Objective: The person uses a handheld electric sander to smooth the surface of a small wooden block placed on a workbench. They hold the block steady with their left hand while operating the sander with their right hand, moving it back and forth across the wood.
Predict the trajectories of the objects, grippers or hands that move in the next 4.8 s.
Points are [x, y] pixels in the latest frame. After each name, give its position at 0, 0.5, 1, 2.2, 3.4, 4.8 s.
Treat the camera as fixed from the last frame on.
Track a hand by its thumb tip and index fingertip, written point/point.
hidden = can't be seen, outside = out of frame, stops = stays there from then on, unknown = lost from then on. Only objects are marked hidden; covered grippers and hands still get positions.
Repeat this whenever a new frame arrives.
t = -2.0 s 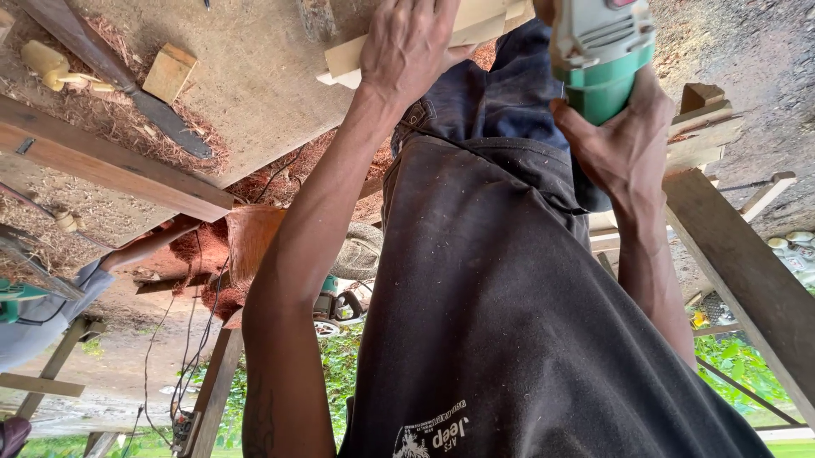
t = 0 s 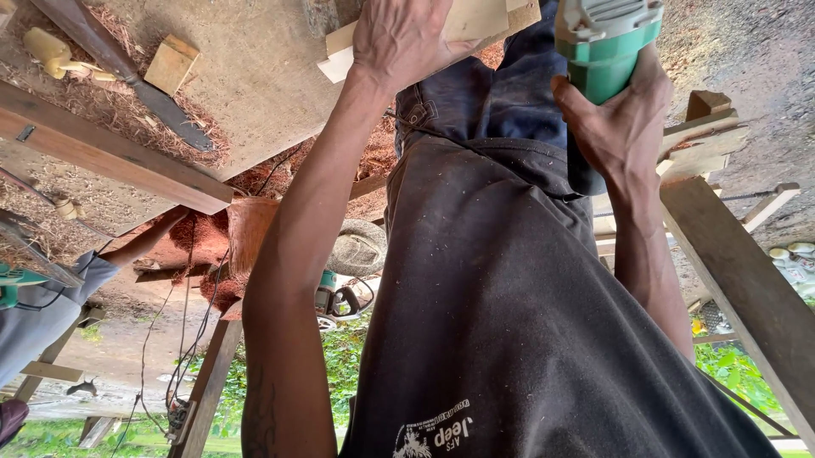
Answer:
green and grey electric sander: [604, 61] [634, 69] [615, 101] [586, 93] [574, 101] [608, 103]
curved pale wooden block: hidden [433, 34] [438, 44] [433, 54] stops
right hand: [557, 81]/[597, 61] [582, 89]/[626, 76] [568, 125]/[612, 107] [548, 118]/[594, 90] [542, 126]/[584, 99] [562, 124]/[607, 101]

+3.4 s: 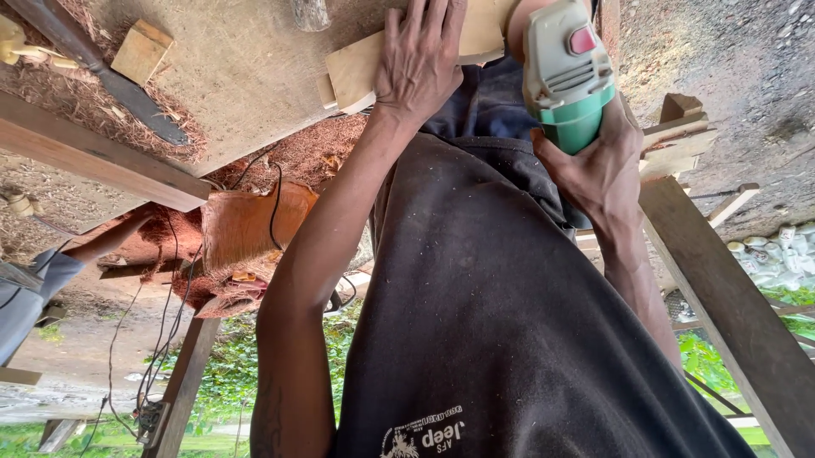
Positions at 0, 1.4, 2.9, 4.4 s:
green and grey electric sander: [570, 108] [603, 111] [586, 65] [605, 55]
curved pale wooden block: [427, 53] [429, 58] [419, 24] [424, 22]
left hand: [452, 60]/outside [437, 43]/outside [498, 25]/outside [497, 26]/outside
right hand: [538, 132]/[580, 107] [558, 130]/[602, 109] [542, 84]/[594, 48] [558, 78]/[604, 52]

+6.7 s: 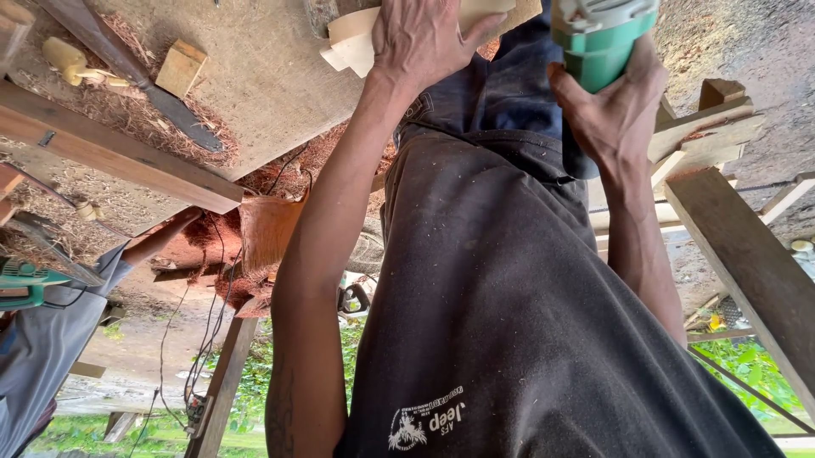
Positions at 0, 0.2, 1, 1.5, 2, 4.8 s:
green and grey electric sander: [599, 45] [591, 40] [810, 32] outside [700, 121] [534, 57]
curved pale wooden block: hidden [427, 18] outside outside outside hidden
curved pale wooden block: hidden hidden hidden outside [394, 81] hidden
right hand: [553, 68]/[593, 51] [543, 72]/[577, 60] [743, 45]/[758, 44] outside [645, 133]/[657, 136] [500, 91]/[534, 55]

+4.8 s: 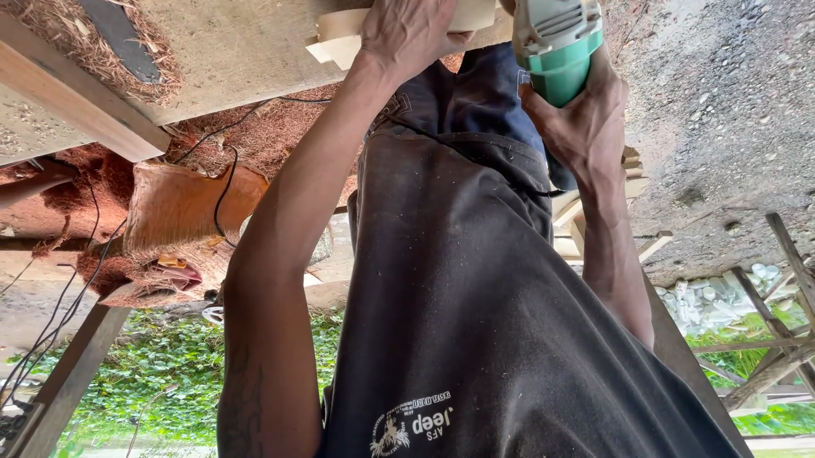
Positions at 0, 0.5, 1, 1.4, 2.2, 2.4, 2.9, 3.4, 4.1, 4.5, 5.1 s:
green and grey electric sander: [560, 59] [570, 70] [600, 71] [579, 103] [561, 96] [563, 94] [563, 95] [568, 98] [559, 102] [587, 102] [562, 92]
right hand: [522, 83]/[560, 57] [531, 96]/[570, 65] [555, 97]/[587, 88] [540, 124]/[581, 111] [527, 118]/[566, 98] [529, 117]/[568, 96] [529, 118]/[569, 100] [532, 118]/[571, 98] [524, 122]/[563, 100] [547, 121]/[581, 106] [524, 113]/[567, 87]

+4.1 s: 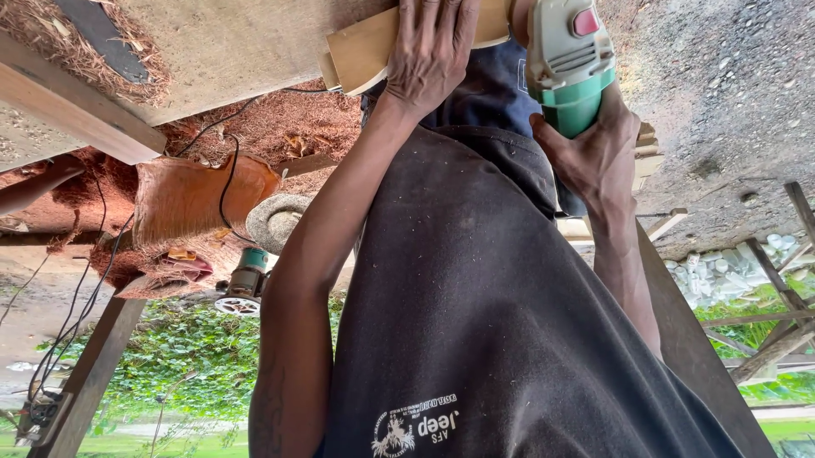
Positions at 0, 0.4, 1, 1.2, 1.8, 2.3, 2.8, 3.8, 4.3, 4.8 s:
green and grey electric sander: [572, 92] [603, 91] [575, 82] [579, 83] [606, 82] [669, 123] [667, 128] [570, 103] stops
curved pale wooden block: [423, 36] [433, 31] [420, 28] [419, 29] [433, 31] [462, 115] [485, 104] [421, 39] stops
left hand: [461, 18]/outside [452, 19]/outside [462, 29]/outside [467, 30]/outside [451, 20]/outside [444, 76]/[508, 84] [511, 105]/outside [471, 68]/outside stops
right hand: [533, 115]/[576, 90] [558, 113]/[595, 96] [534, 106]/[580, 76] [539, 107]/[584, 81] [563, 110]/[596, 93] [614, 139]/[648, 140] [612, 145]/[652, 128] [536, 127]/[584, 101] [531, 123]/[578, 88] [532, 125]/[582, 88]

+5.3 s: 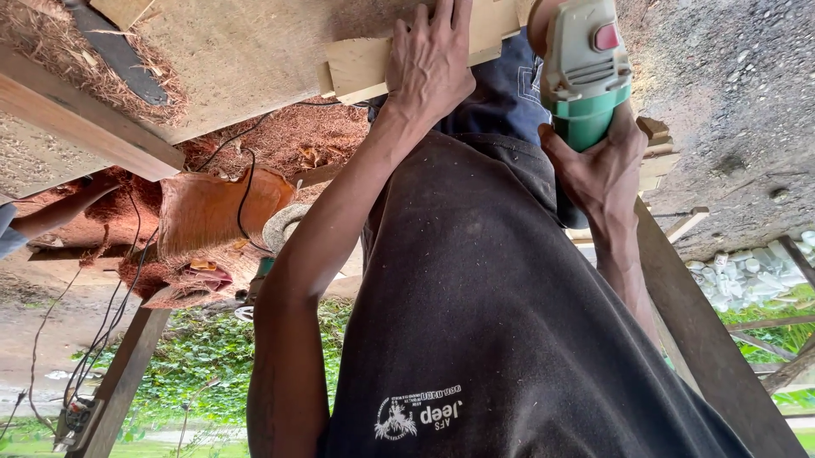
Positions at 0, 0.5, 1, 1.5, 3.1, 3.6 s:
green and grey electric sander: [586, 102] [588, 101] [558, 107] [581, 105] [605, 91] [567, 74]
curved pale wooden block: [423, 51] [423, 54] [422, 59] [424, 44] [428, 25] [422, 30]
left hand: [453, 65]/outside [453, 61]/outside [461, 73]/outside [479, 68]/outside [489, 48]/outside [497, 48]/outside
right hand: [544, 127]/[589, 106] [545, 126]/[589, 104] [526, 134]/[569, 98] [538, 128]/[583, 104] [559, 117]/[600, 98] [532, 105]/[571, 69]

